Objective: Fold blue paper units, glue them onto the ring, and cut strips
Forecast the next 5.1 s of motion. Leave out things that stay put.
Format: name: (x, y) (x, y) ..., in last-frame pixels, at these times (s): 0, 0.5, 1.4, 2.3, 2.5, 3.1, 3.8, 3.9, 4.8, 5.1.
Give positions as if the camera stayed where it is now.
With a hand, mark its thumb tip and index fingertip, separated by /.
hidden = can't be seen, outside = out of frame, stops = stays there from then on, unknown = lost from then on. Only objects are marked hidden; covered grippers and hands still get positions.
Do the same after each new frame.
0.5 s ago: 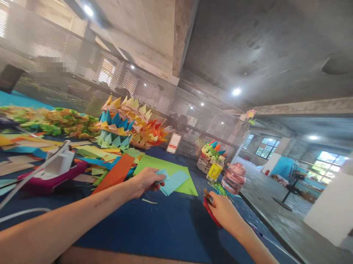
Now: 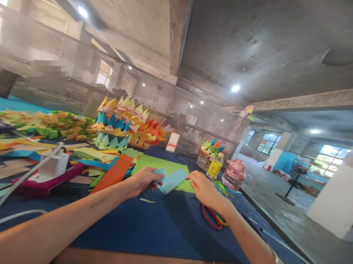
light blue paper strip stack: (159, 175) (159, 173) (158, 167) (154, 161) (155, 162) (160, 174) (163, 178) (162, 180) stops
left hand: (170, 176)/(162, 179) (168, 176)/(161, 179) (165, 169)/(159, 173) (160, 161)/(156, 165) (160, 163)/(157, 166) (162, 174)/(159, 173) (160, 178)/(162, 168) (160, 180)/(162, 171) (158, 180)/(160, 178) (158, 181)/(160, 178)
right hand: (192, 182)/(185, 181) (172, 185)/(169, 178) (172, 184)/(170, 178) (169, 182)/(170, 176) (169, 182)/(170, 177) (171, 182)/(171, 174) (168, 181)/(169, 174) (167, 182)/(167, 173) (166, 182)/(168, 176) (164, 183)/(166, 177)

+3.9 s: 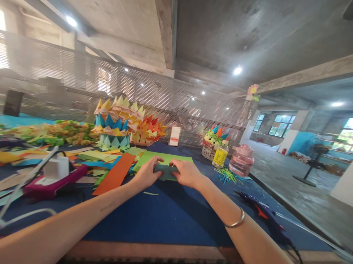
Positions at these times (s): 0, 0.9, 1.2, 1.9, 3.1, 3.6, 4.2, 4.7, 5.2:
left hand: (162, 173)/(163, 163) (161, 173)/(162, 171) (160, 173)/(162, 171) (160, 171)/(162, 167) (156, 175)/(159, 172) (157, 176)/(161, 172) (158, 172)/(157, 177) stops

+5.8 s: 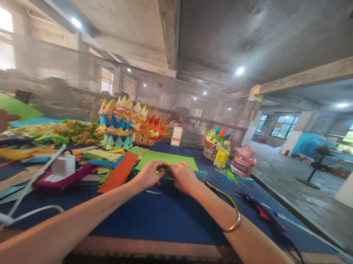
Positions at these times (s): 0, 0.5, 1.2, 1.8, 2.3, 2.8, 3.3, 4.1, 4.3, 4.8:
red and yellow scissors: (218, 191) (218, 191) (216, 198) (211, 186) (179, 169) (182, 176) (182, 176) stops
light blue paper strip stack: (167, 174) (167, 172) (168, 165) (167, 163) (161, 155) (159, 153) (162, 154) (165, 156) stops
left hand: (166, 172)/(170, 169) (165, 173)/(170, 174) (166, 167)/(165, 166) (165, 164)/(165, 163) (162, 157)/(159, 157) (159, 155)/(158, 154) (159, 156)/(160, 154) (163, 159)/(164, 158) stops
right hand: (169, 176)/(170, 171) (168, 175)/(170, 171) (213, 180)/(211, 182) (205, 192)/(203, 183) (169, 162)/(174, 168) (175, 165)/(175, 176) (175, 167)/(174, 178) (172, 169)/(176, 183) (171, 169)/(177, 184) (170, 172)/(177, 184)

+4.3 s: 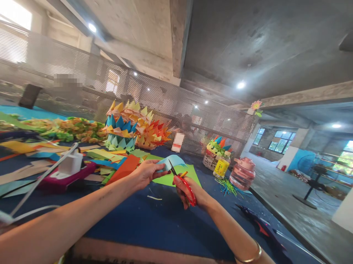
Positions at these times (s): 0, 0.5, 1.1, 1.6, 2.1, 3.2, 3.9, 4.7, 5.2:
red and yellow scissors: (181, 182) (181, 183) (181, 185) (181, 185) (180, 186) (181, 187) (181, 186) (204, 187) (211, 191)
light blue paper strip stack: (169, 162) (169, 162) (169, 164) (168, 164) (168, 165) (170, 170) (170, 172) (163, 168) (162, 169)
left hand: (167, 166)/(167, 164) (167, 166)/(168, 164) (169, 166)/(168, 165) (169, 166)/(168, 165) (168, 167)/(168, 166) (170, 171)/(172, 170) (171, 175)/(171, 172) (167, 168)/(166, 166) (170, 168)/(167, 167)
right hand: (175, 176)/(179, 192) (173, 178)/(179, 191) (173, 179)/(177, 192) (169, 182)/(178, 189) (168, 184)/(177, 189) (170, 181)/(177, 192) (171, 179)/(178, 192) (199, 180)/(200, 177) (173, 182)/(171, 176)

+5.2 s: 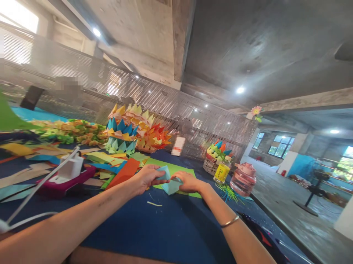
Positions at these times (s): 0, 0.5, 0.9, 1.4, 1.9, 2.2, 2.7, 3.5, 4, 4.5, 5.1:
light blue paper strip stack: (163, 174) (163, 174) (162, 171) (162, 172) (164, 177) (170, 184) (170, 184) (172, 181) (170, 180) (170, 180) (166, 182)
light blue paper strips: (173, 186) (180, 187) (179, 176) (177, 177) (176, 181) hidden hidden hidden hidden hidden hidden
left hand: (171, 173)/(168, 172) (171, 174)/(168, 173) (170, 171)/(168, 169) (168, 173)/(167, 171) (165, 176)/(165, 175) (165, 182)/(166, 181) (166, 181)/(168, 180) (164, 179)/(165, 178) (161, 178)/(165, 171) (160, 177)/(166, 173) (162, 178)/(167, 173)
right hand: (173, 187)/(171, 180) (179, 189)/(179, 184) (179, 183)/(179, 178) (179, 185)/(179, 179) (178, 187)/(178, 180) (176, 190)/(176, 183) (176, 190)/(176, 183) (179, 179)/(180, 173) (176, 175)/(178, 169) (174, 179)/(175, 174) (169, 182)/(168, 175)

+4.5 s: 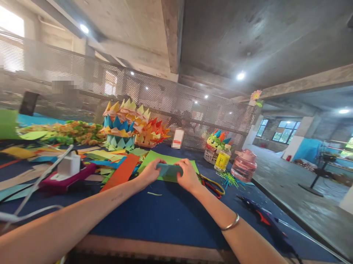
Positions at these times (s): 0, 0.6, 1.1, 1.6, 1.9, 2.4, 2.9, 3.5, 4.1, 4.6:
right hand: (173, 170)/(174, 165) (168, 173)/(168, 166) (170, 172)/(171, 168) (169, 173)/(170, 168) (169, 173)/(170, 168) (168, 174)/(169, 167) (177, 169)/(184, 157) (182, 166)/(185, 161) (175, 173)/(177, 174) (171, 178)/(173, 174)

